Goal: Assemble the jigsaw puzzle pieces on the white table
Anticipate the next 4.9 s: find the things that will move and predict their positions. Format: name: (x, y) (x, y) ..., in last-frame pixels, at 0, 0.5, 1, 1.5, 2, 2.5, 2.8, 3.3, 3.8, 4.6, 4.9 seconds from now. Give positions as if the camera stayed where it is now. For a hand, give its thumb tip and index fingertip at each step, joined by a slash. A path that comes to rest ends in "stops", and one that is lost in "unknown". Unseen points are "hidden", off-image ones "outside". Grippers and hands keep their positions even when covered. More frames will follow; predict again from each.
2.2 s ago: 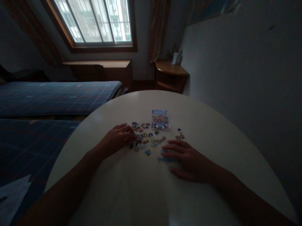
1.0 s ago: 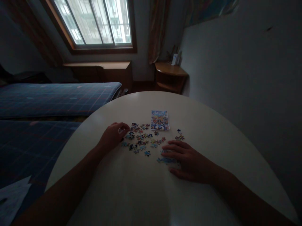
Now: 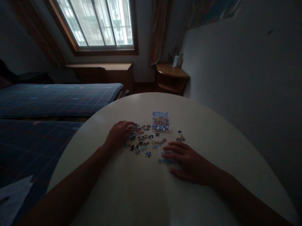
teal jigsaw piece: hidden hidden hidden hidden (128, 138) (128, 138) (128, 138) (128, 137) (124, 137) (159, 155) (160, 155)
left hand: (133, 127)/(135, 126) (131, 130)/(134, 128) (123, 134)/(124, 135) (127, 137)/(129, 137) (123, 146)/(124, 144) (121, 142)/(122, 141) (125, 137)/(127, 136) (127, 138)/(129, 135) (126, 138)/(127, 138) (159, 154)/(159, 157) (160, 157)/(160, 158)
right hand: (173, 170)/(163, 157) (173, 170)/(163, 157) (173, 169)/(164, 157) (173, 169)/(163, 157) (173, 169)/(164, 157) (173, 169)/(164, 156) (173, 169)/(164, 157) (173, 171)/(163, 157) (172, 171)/(163, 157) (163, 160)/(163, 151) (162, 163)/(162, 156)

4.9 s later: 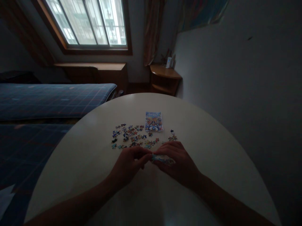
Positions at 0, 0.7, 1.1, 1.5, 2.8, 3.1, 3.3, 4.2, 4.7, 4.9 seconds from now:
teal jigsaw piece: (152, 154) (153, 156) (153, 156) (148, 158) (150, 161) (151, 162) (150, 162) (145, 159) (149, 152) (149, 152)
long strip of joined blue jigsaw pieces: (163, 159) (163, 160) (165, 160) (161, 160) (157, 162) hidden hidden hidden (162, 161) (162, 161)
left hand: (152, 156)/(153, 157) (150, 156)/(151, 157) (149, 158)/(153, 153) (144, 160)/(148, 158) (144, 161)/(147, 163) (144, 163)/(146, 163) (144, 163)/(146, 163) (135, 151)/(136, 150) (127, 153)/(127, 148) (125, 151)/(125, 147)
right hand: (154, 162)/(154, 155) (156, 161)/(154, 155) (157, 159)/(154, 153) (159, 161)/(156, 157) (160, 165)/(157, 163) (156, 165)/(155, 162) (157, 164)/(156, 162) (155, 178)/(148, 161) (158, 171)/(153, 155) (162, 167)/(157, 153)

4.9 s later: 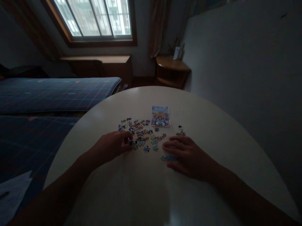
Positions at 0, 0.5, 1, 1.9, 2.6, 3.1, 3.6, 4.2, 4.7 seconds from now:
left hand: (130, 146)/(130, 142) (130, 143)/(132, 143) (128, 136)/(129, 137) (118, 141)/(120, 141) (126, 136)/(125, 137) (130, 134)/(129, 134) (132, 134)/(133, 131) (132, 134)/(133, 135) (136, 134)/(138, 129)
right hand: (168, 164)/(163, 149) (171, 162)/(165, 148) (171, 162)/(165, 148) (172, 161)/(165, 147) (172, 159)/(165, 147) (172, 159)/(165, 147) (172, 159)/(165, 147) (172, 163)/(165, 147) (177, 159)/(169, 148)

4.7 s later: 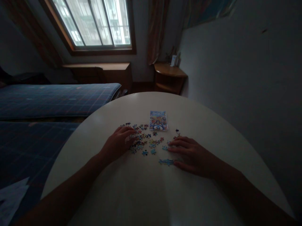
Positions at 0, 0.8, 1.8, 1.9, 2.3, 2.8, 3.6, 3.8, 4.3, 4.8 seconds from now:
left hand: (136, 138)/(137, 133) (142, 145)/(145, 131) (149, 160)/(159, 146) (153, 169)/(163, 154) (151, 160)/(156, 151) (148, 156)/(152, 155) (153, 156)/(156, 153) (154, 161)/(159, 156) (153, 161)/(160, 155) (151, 159)/(159, 151)
right hand: (176, 163)/(168, 151) (186, 142)/(178, 136) (176, 147)/(170, 140) (175, 149)/(169, 144) (172, 159)/(167, 148) (170, 166)/(165, 153) (173, 166)/(168, 154) (173, 167)/(168, 156) (169, 164)/(166, 160) (170, 165)/(167, 159)

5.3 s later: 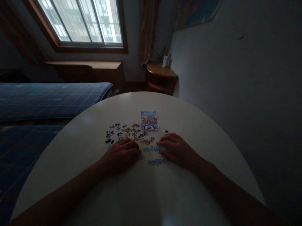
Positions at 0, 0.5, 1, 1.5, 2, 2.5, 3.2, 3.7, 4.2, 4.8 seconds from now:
left hand: (138, 155)/(141, 154) (143, 164)/(153, 151) (148, 166)/(154, 155) (147, 164)/(153, 155) (146, 166)/(154, 155) (146, 165)/(154, 156) (145, 163)/(154, 154) (135, 160)/(137, 156) (131, 157)/(137, 149) (129, 156)/(132, 152)
right hand: (161, 152)/(157, 146) (164, 148)/(161, 146) (165, 151)/(165, 148) (166, 153)/(163, 146) (164, 155)/(163, 149) (164, 155)/(162, 149) (163, 154)/(160, 147) (164, 156)/(160, 149) (162, 159)/(158, 148) (165, 153)/(161, 144)

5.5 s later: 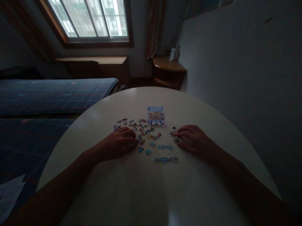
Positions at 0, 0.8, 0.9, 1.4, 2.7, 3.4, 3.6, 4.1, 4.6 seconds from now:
light blue jigsaw piece: hidden hidden (138, 145) (156, 146) (161, 143) stops
left hand: (134, 147)/(137, 147) (137, 147)/(136, 149) (140, 144)/(138, 145) (153, 146)/(151, 146) (156, 164)/(160, 148) (157, 164)/(160, 147) (157, 164)/(161, 148) stops
right hand: (179, 141)/(174, 136) (173, 148)/(169, 141) (172, 148)/(167, 142) (160, 145)/(156, 144) (163, 142)/(159, 140) (162, 141)/(160, 140) (162, 141)/(160, 141) (162, 147)/(160, 141) (164, 148)/(159, 142)

